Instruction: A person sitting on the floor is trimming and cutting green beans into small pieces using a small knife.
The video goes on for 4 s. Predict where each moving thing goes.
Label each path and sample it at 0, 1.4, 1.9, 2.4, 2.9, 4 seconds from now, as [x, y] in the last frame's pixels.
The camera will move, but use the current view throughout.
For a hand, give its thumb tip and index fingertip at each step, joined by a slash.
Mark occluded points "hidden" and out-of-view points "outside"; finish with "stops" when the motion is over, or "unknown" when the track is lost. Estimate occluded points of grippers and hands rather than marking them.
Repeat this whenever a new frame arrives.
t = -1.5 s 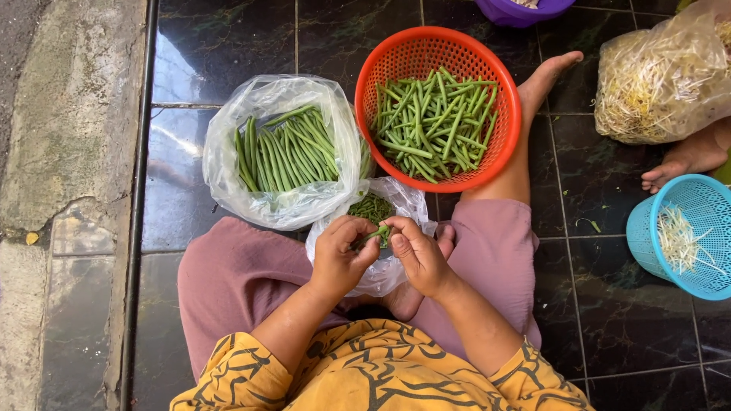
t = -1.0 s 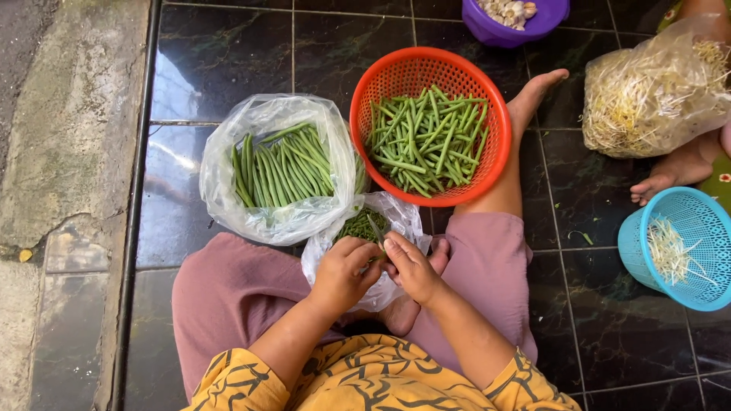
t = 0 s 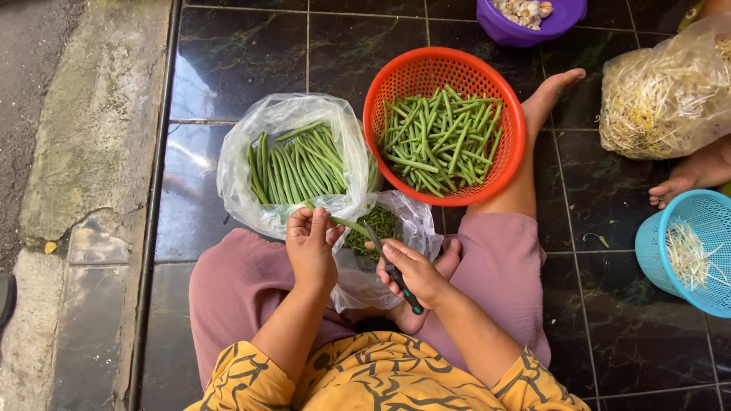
small knife with black and teal handle: [392, 269] hidden [388, 231] hidden hidden [398, 271]
green bean: [337, 219] [349, 260] [359, 261] [362, 226] [373, 251] [378, 235]
left hand: [318, 208]/[313, 212] [378, 245]/[368, 248] [389, 253]/[381, 252] [372, 233]/[369, 223] [373, 264]/[381, 249] [380, 248]/[381, 245]
right hand: [388, 244]/[372, 247] [389, 237]/[387, 243] [394, 235]/[389, 245] [382, 254]/[388, 251] [392, 251]/[397, 255] [393, 240]/[384, 284]

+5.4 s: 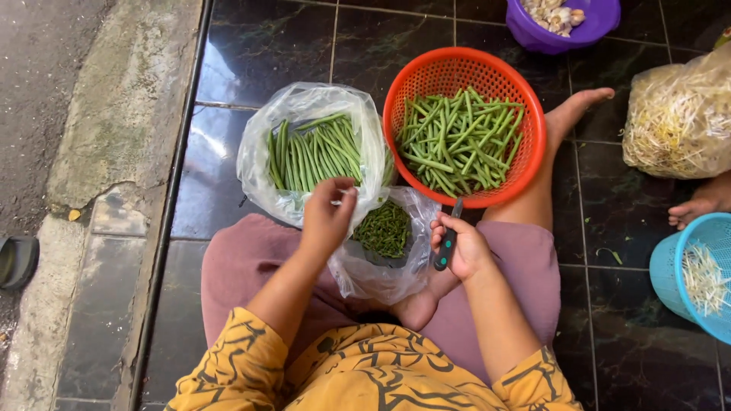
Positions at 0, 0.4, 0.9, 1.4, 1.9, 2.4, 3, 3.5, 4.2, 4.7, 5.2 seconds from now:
small knife with black and teal handle: [449, 234] [450, 235] [447, 237] [437, 232] hidden hidden hidden [432, 255] [422, 260] hidden hidden
green bean: hidden hidden hidden [360, 212] [400, 234] [404, 242] [407, 245] [412, 248] [354, 224] stops
left hand: [354, 191]/[353, 183] [344, 157]/[345, 154] [331, 167]/[328, 168] [351, 225]/[363, 209] [391, 242]/[393, 234] [393, 245]/[402, 240] [398, 250]/[404, 246] [407, 256]/[406, 250] [334, 203]/[332, 203] [328, 208]/[332, 211] [386, 235]/[371, 232]
right hand: [441, 216]/[437, 214] [446, 213]/[438, 213] [447, 213]/[437, 214] [432, 223]/[425, 200] [426, 241]/[420, 214] [422, 244]/[411, 234] [423, 233]/[411, 242] [437, 220]/[427, 248] [423, 236]/[411, 238] [404, 248]/[395, 237] [403, 247]/[394, 241]

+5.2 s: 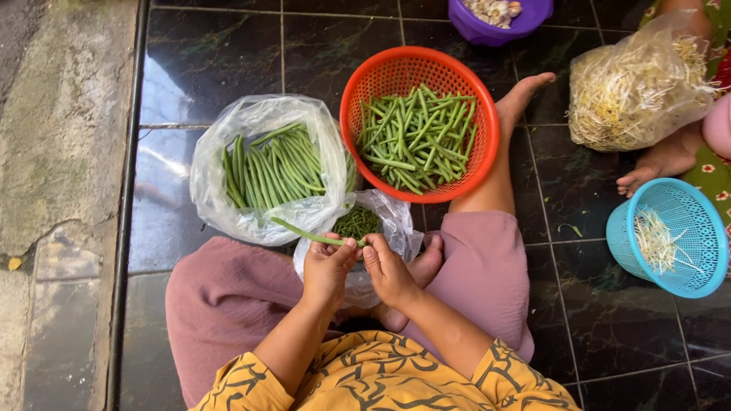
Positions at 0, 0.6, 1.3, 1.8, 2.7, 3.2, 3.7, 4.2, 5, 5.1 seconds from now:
small knife with black and teal handle: hidden hidden hidden [376, 230] [457, 184] [428, 215] [420, 214] [399, 221] [372, 230] [373, 231]
green bean: [314, 236] [318, 235] [333, 240] [355, 251] hidden hidden hidden hidden hidden hidden
green bean: hidden hidden hidden hidden hidden hidden [320, 184] [367, 236] [303, 263] [308, 266]
left hand: [351, 239]/[337, 237] [355, 245]/[335, 233] [358, 263]/[344, 237] [374, 283]/[365, 250] [311, 211]/[301, 192] [283, 170]/[265, 173] [322, 188]/[329, 174] [365, 236]/[365, 232] [371, 237]/[367, 250] [372, 242]/[368, 253]
right hand: [368, 249]/[359, 244] [368, 245]/[364, 253] [368, 265]/[373, 271] [375, 228]/[380, 243] [454, 159]/[456, 167] [423, 196]/[420, 194] [427, 205]/[406, 181] [387, 244]/[372, 222] [379, 234]/[375, 247] [379, 230]/[376, 244]

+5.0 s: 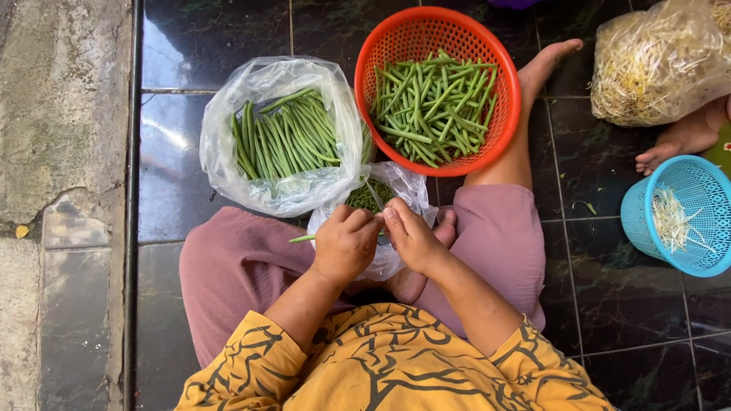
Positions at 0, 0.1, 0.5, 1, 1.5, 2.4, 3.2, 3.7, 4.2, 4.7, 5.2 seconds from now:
small knife with black and teal handle: [380, 205] [382, 206] [402, 227] [404, 221] [397, 222] hidden [383, 203] [388, 218] [392, 233] [398, 241] [405, 250]
green bean: [311, 237] [315, 241] [330, 232] [374, 214] [326, 192] [328, 218] [342, 227] [334, 225] [341, 225] [345, 215] [358, 236]
left hand: [381, 212]/[376, 226] [381, 218]/[377, 229] [387, 217]/[385, 218] [383, 215]/[379, 207] [281, 172]/[278, 181] [368, 203]/[350, 207] [382, 217]/[362, 219] [378, 215]/[356, 217] [381, 223]/[364, 221] [382, 227]/[364, 214] [383, 259]/[378, 238]
right hand: [388, 210]/[383, 223] [388, 205]/[384, 220] [401, 198]/[397, 213] [401, 189]/[393, 214] [403, 203]/[381, 193] [390, 213]/[377, 202] [388, 208]/[383, 222] [387, 211]/[381, 215] [384, 211]/[378, 224] [390, 231]/[393, 239] [388, 244]/[396, 259]

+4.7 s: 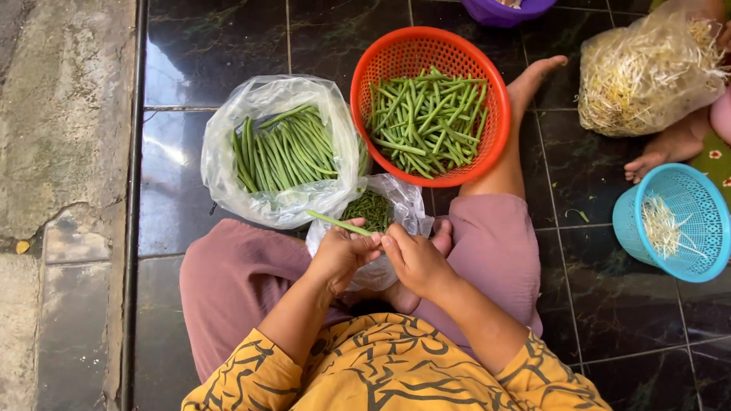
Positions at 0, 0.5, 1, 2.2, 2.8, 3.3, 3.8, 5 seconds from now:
small knife with black and teal handle: [394, 249] [401, 258] [402, 173] [411, 238] [403, 235] hidden hidden [384, 238]
green bean: [342, 225] [355, 246] [374, 261] hidden hidden hidden hidden hidden
green bean: hidden hidden hidden hidden hidden [357, 215] [364, 223] [315, 250]
left hand: [378, 236]/[360, 224] [379, 267]/[374, 247] [392, 289]/[388, 263] [297, 127]/[300, 117] [265, 144]/[261, 143] [342, 219]/[354, 210] [363, 222]/[361, 219] [376, 228]/[377, 228]
right hand: [385, 239]/[389, 247] [384, 253]/[392, 266] [379, 166]/[389, 179] [399, 226]/[390, 223] [399, 210]/[382, 209] [386, 225]/[372, 203] [382, 231]/[368, 215] [384, 219]/[376, 231]

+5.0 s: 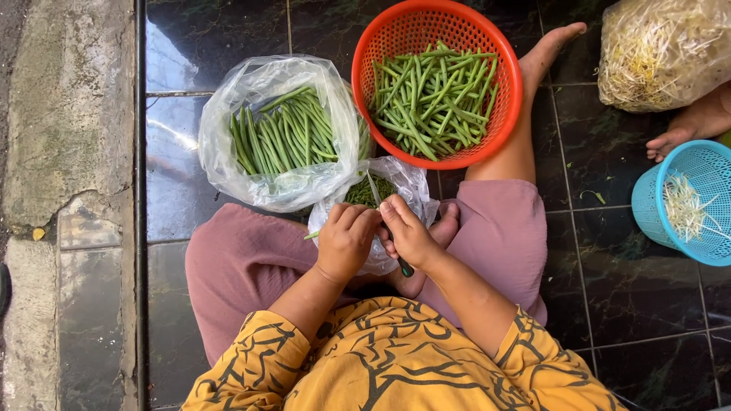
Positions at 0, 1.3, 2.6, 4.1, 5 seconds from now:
small knife with black and teal handle: [387, 223] [388, 237] hidden [406, 219] [413, 230]
green bean: [316, 234] [336, 200] [350, 218] hidden hidden
left hand: [377, 212]/[378, 212] [305, 185]/[312, 190] [380, 233]/[372, 230] [316, 127]/[302, 123] [381, 228]/[380, 216]
right hand: [387, 203]/[379, 215] [387, 214]/[375, 205] [387, 220]/[385, 232] [399, 212]/[388, 183] [417, 239]/[402, 198]

